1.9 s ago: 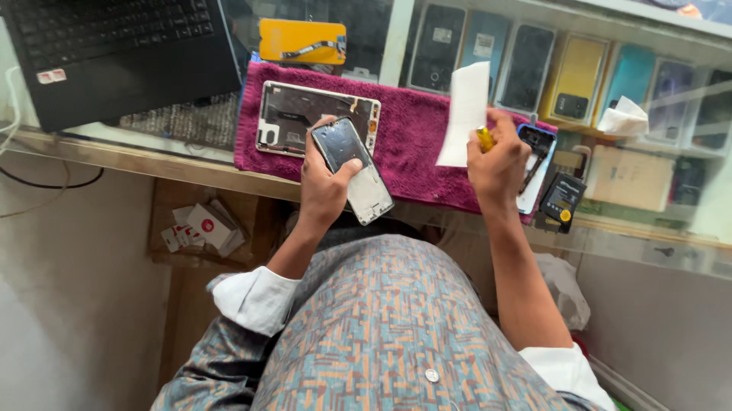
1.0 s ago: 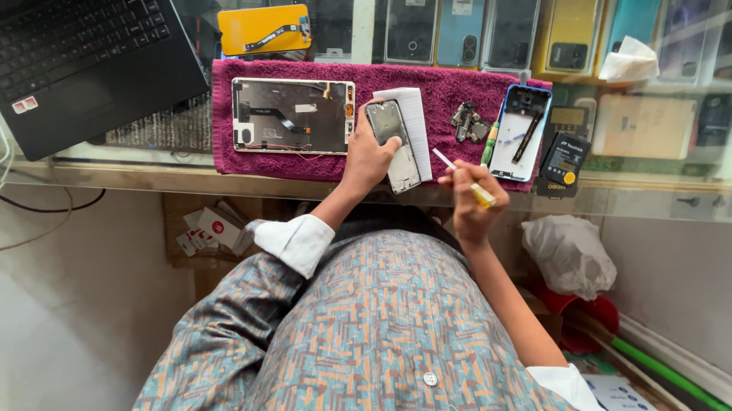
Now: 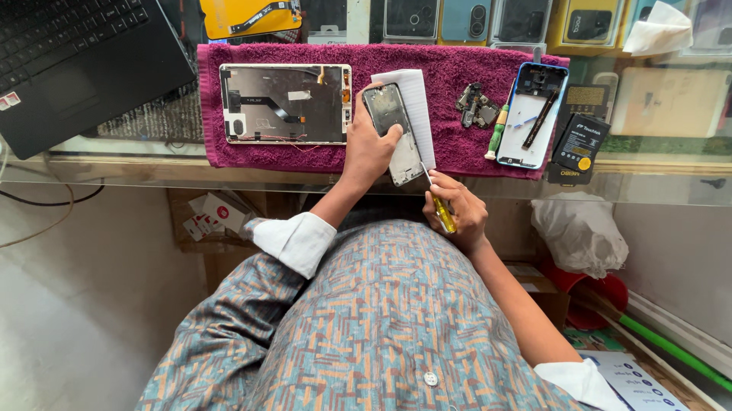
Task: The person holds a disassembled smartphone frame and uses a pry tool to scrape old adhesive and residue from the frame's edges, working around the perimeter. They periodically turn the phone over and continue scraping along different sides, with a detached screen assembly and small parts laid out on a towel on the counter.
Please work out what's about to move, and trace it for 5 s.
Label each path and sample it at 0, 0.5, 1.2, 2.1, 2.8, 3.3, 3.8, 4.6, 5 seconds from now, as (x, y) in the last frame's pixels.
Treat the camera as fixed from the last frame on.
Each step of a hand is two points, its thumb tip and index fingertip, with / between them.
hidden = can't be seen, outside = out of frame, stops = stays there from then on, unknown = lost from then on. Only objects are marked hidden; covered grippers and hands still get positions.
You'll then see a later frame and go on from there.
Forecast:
yellow-handled screwdriver: (439, 205) (445, 207) (444, 193) (447, 195) (439, 187) (427, 154) (430, 157) (430, 155) (428, 147)
right hand: (426, 191)/(435, 187) (431, 190)/(437, 186) (431, 181)/(436, 177) (433, 175)/(435, 173) (426, 167)/(430, 166) (418, 146)/(421, 141) (419, 145)/(424, 136) (417, 135)/(421, 129) (414, 133)/(421, 126)

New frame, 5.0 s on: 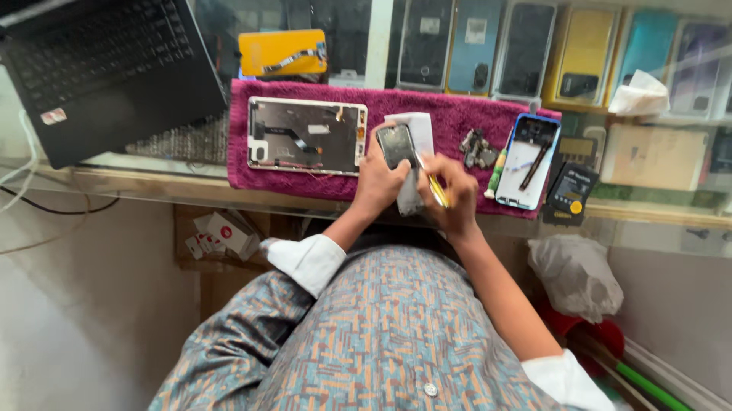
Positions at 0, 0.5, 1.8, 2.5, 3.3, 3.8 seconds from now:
black and silver smartphone frame: (401, 167) (401, 164) (400, 162) (398, 198) (395, 202) (403, 193)
yellow-handled screwdriver: (432, 183) (423, 158) (424, 160) (441, 203) (453, 199) (471, 213)
left hand: (407, 158)/(392, 118) (410, 156)/(392, 118) (413, 155)/(397, 115) (410, 172)/(419, 183) (405, 178)/(411, 184) (418, 168)/(420, 177)
right hand: (419, 169)/(426, 164) (413, 149)/(419, 146) (409, 141)/(414, 134) (432, 195)/(437, 186) (441, 189)/(441, 184) (461, 199)/(464, 193)

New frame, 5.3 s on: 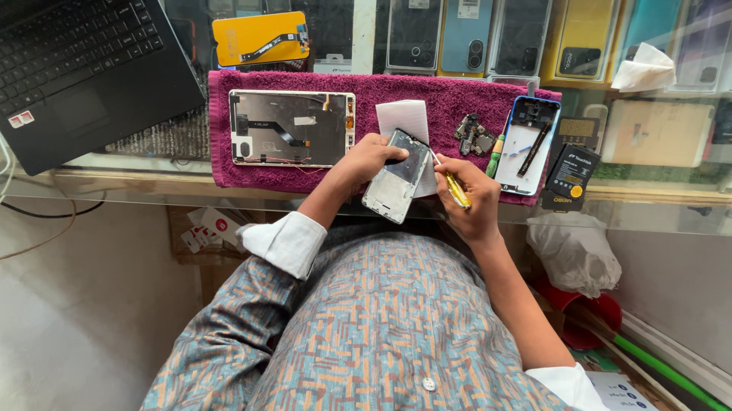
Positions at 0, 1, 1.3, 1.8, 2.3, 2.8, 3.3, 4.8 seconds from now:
yellow-handled screwdriver: (451, 184) (450, 176) (451, 177) (456, 173) (465, 178) (456, 184) stops

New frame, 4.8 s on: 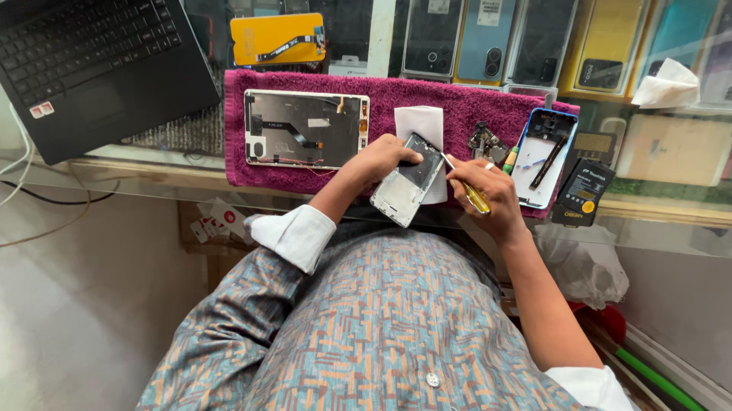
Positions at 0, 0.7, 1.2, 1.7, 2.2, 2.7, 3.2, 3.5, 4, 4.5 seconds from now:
black and silver smartphone frame: (407, 180) (408, 180) (407, 178) (409, 177) (406, 176) (406, 176) (406, 176) (408, 179) (386, 191) (394, 210)
yellow-handled screwdriver: (468, 188) (472, 187) (467, 182) (465, 178) (465, 185) (463, 184) (460, 183) (475, 176) (450, 139) (443, 138)
left hand: (432, 154)/(427, 165) (436, 156)/(426, 163) (435, 153)/(426, 164) (437, 152)/(432, 162) (436, 152)/(428, 162) (436, 154)/(424, 160) (434, 151)/(426, 162) (431, 154)/(424, 165) (398, 163)/(403, 171) (405, 184)/(408, 191)
right hand: (453, 182)/(451, 175) (455, 177)/(452, 172) (451, 176)/(449, 169) (450, 172)/(448, 165) (446, 174)/(444, 166) (447, 175)/(446, 166) (447, 175)/(444, 167) (459, 162)/(461, 150) (435, 139)/(458, 146) (428, 165)/(429, 160)

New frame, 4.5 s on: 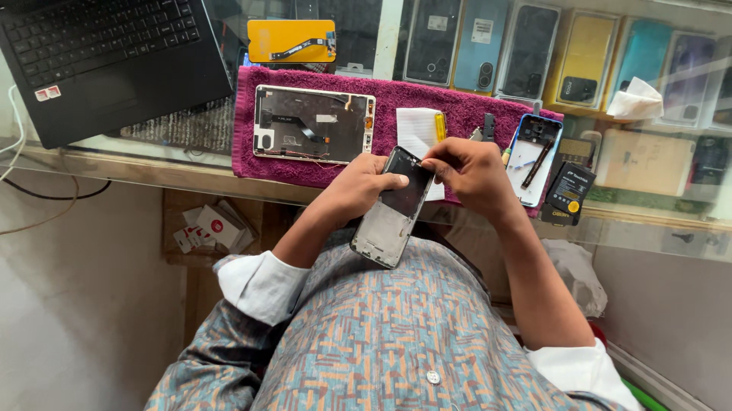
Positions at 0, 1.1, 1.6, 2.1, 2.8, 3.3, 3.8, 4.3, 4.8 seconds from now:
black and silver smartphone frame: (393, 207) (395, 213) (401, 214) (405, 215) (406, 217) (408, 217) (407, 218) (405, 213) (411, 220)
left hand: (405, 181)/(407, 189) (406, 184)/(413, 193) (410, 187)/(412, 193) (414, 186)/(410, 190) (415, 189)/(404, 196) (422, 190)/(420, 191) (418, 190)/(407, 196) (410, 185)/(411, 190) (417, 192)/(426, 192)
right hand: (427, 165)/(427, 160) (465, 173)/(455, 170) (438, 166)/(434, 166) (443, 166)/(436, 164) (446, 170)/(440, 166) (444, 169)/(443, 173) (443, 165)/(452, 176) (452, 193)/(451, 196) (449, 167)/(442, 172)

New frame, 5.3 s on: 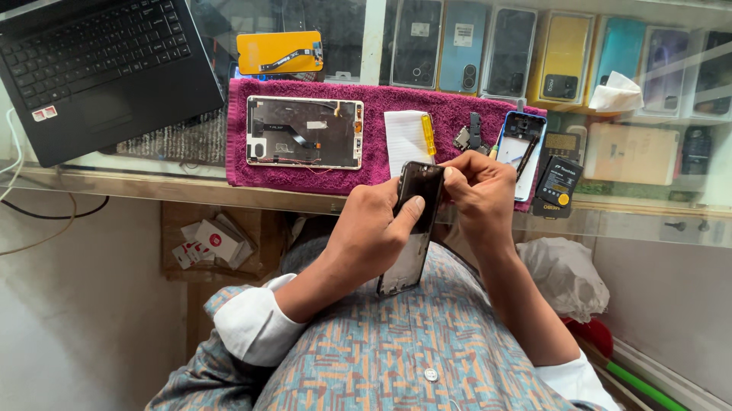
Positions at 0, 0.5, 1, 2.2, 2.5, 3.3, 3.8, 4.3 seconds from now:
black and silver smartphone frame: (411, 228) (415, 228) (419, 230) (421, 231) (420, 230) (411, 222) (416, 225) (445, 212)
left hand: (420, 200)/(415, 202) (423, 200)/(417, 201) (428, 204)/(423, 202) (430, 206)/(424, 207) (426, 205)/(421, 204) (413, 190)/(425, 191) (418, 203)/(417, 198) (448, 228)/(452, 195)
right hand: (446, 166)/(438, 172) (451, 166)/(440, 165) (450, 165)/(448, 166) (453, 171)/(459, 172) (453, 185)/(456, 180) (466, 197)/(463, 200) (449, 161)/(444, 167) (478, 170)/(479, 178)

